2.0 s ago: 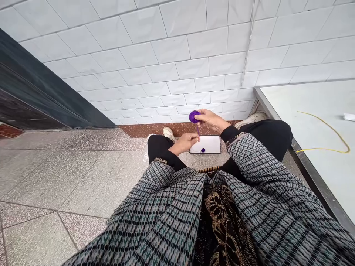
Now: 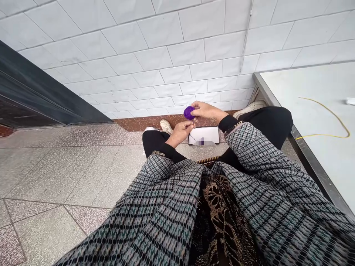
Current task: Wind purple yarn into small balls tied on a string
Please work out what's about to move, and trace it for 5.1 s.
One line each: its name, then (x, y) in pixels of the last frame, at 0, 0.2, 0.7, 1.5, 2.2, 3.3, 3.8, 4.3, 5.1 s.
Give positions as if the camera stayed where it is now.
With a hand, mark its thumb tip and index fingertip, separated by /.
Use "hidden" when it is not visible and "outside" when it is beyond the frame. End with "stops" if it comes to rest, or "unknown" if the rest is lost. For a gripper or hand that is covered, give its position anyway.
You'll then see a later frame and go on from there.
large purple yarn ball: (189, 112) (195, 116) (188, 114) (190, 114) (189, 122) (193, 120) (193, 107) (189, 111) (190, 126)
small purple yarn ball: (202, 141) (203, 141) (202, 142) (202, 142) (203, 139) (212, 143) (206, 142) (207, 142) (211, 140)
left hand: (193, 125)/(194, 129) (193, 126)/(193, 129) (188, 121)/(189, 124) (189, 122)/(188, 124) (182, 118)/(183, 121) (192, 127)/(190, 130) (197, 135)/(196, 138) (187, 125)/(187, 128) (185, 119)/(187, 122)
right hand: (191, 117)/(190, 110) (193, 122)/(193, 115) (188, 119)/(187, 111) (188, 113)/(187, 110) (191, 125)/(186, 119) (192, 125)/(191, 118) (193, 109)/(195, 103) (189, 113)/(188, 108) (192, 129)/(188, 125)

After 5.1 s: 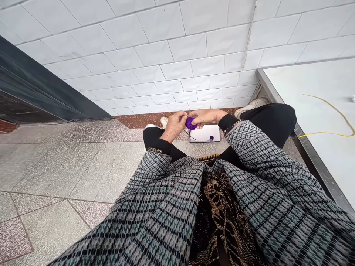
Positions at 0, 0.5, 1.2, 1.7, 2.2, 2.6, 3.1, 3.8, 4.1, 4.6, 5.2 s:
large purple yarn ball: (191, 123) (191, 106) (194, 107) (193, 97) (188, 117) (193, 107) (189, 108) (191, 119) (193, 104) (189, 118) (193, 126)
left hand: (186, 116)/(187, 119) (195, 123)/(195, 127) (195, 125)/(195, 128) (192, 125)/(192, 128) (183, 119)/(184, 122) (194, 127)/(193, 131) (190, 122)/(190, 125) (181, 117)/(182, 121) (197, 130)/(197, 134) (182, 116)/(184, 121) (182, 117)/(183, 120)
right hand: (193, 126)/(189, 122) (191, 109)/(192, 104) (191, 107)/(195, 102) (190, 98)/(192, 95) (188, 119)/(186, 113) (192, 108)/(194, 103) (190, 110)/(189, 105) (189, 119)/(186, 117) (190, 104)/(194, 100) (189, 119)/(187, 112) (194, 129)/(189, 122)

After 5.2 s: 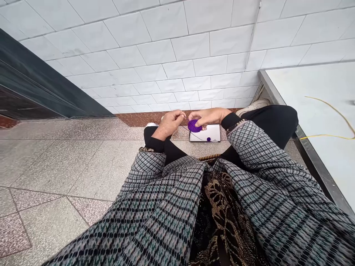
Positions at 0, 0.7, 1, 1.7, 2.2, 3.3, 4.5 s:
large purple yarn ball: (194, 126) (195, 128) (197, 98) (195, 100) (193, 119) (192, 106) (191, 126)
left hand: (184, 116)/(185, 120) (184, 118)/(183, 121) (197, 129)/(195, 133) (198, 130)/(196, 133) (191, 122)/(190, 124) (194, 123)/(195, 126) (186, 119)/(185, 122)
right hand: (195, 128)/(191, 122) (196, 130)/(190, 123) (194, 99)/(198, 94) (193, 104)/(195, 97) (194, 121)/(189, 114) (192, 108)/(193, 103) (192, 127)/(188, 121)

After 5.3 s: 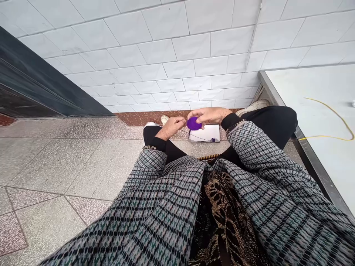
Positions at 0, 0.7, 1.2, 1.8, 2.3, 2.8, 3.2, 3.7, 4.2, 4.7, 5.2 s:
large purple yarn ball: (194, 123) (192, 126) (194, 116) (194, 112) (191, 107) (194, 124) (189, 111) (190, 124) (195, 120) (197, 109) (199, 97)
small purple yarn ball: (213, 140) (213, 135) (208, 140) (198, 139) (192, 139) (195, 140) (194, 140) (196, 138) (198, 135) (200, 138) (200, 140)
left hand: (184, 123)/(182, 127) (181, 117)/(181, 121) (189, 122)/(187, 126) (197, 127)/(192, 131) (194, 124)/(193, 129) (186, 119)/(186, 120) (184, 114)/(185, 117) unknown
right hand: (195, 124)/(188, 119) (194, 127)/(188, 120) (193, 120)/(192, 113) (193, 114)/(193, 108) (191, 107)/(189, 102) (194, 127)/(191, 124) (189, 114)/(188, 109) (190, 124)/(187, 120) (195, 123)/(192, 115) (197, 113)/(197, 106) (197, 101)/(199, 94)

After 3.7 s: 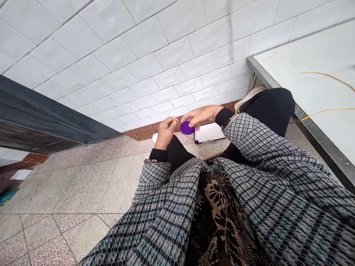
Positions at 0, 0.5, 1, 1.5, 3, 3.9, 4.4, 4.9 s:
large purple yarn ball: (187, 128) (192, 122) (191, 111) (190, 99) (188, 107) (195, 109) (186, 109) (192, 127)
right hand: (188, 128)/(183, 125) (192, 125)/(188, 119) (192, 116)/(190, 109) (188, 104)/(190, 97) (187, 110)/(187, 104) (191, 111)/(192, 104) (186, 111)/(185, 105) (195, 129)/(187, 125)

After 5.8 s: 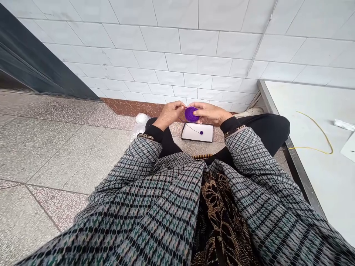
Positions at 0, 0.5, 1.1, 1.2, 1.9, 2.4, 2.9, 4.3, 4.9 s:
large purple yarn ball: (192, 114) (196, 114) (199, 102) (198, 106) (197, 106) (193, 115) (195, 122) (197, 106) (197, 101)
small purple yarn ball: (201, 133) (208, 139) (207, 140) (208, 140) (207, 139) (212, 137) (205, 139) (211, 140) (205, 139)
left hand: (185, 108)/(186, 112) (190, 115)/(191, 118) (199, 124)/(198, 129) (198, 122)/(198, 127) (199, 125)/(198, 130) (184, 110)/(185, 113) (187, 114)/(188, 117) (196, 123)/(196, 126) (196, 122)/(196, 125)
right hand: (191, 114)/(189, 109) (194, 117)/(195, 110) (196, 102)/(201, 97) (196, 108)/(199, 102) (194, 108)/(197, 100) (194, 116)/(190, 110) (195, 125)/(192, 119) (195, 108)/(198, 102) (195, 102)/(197, 98)

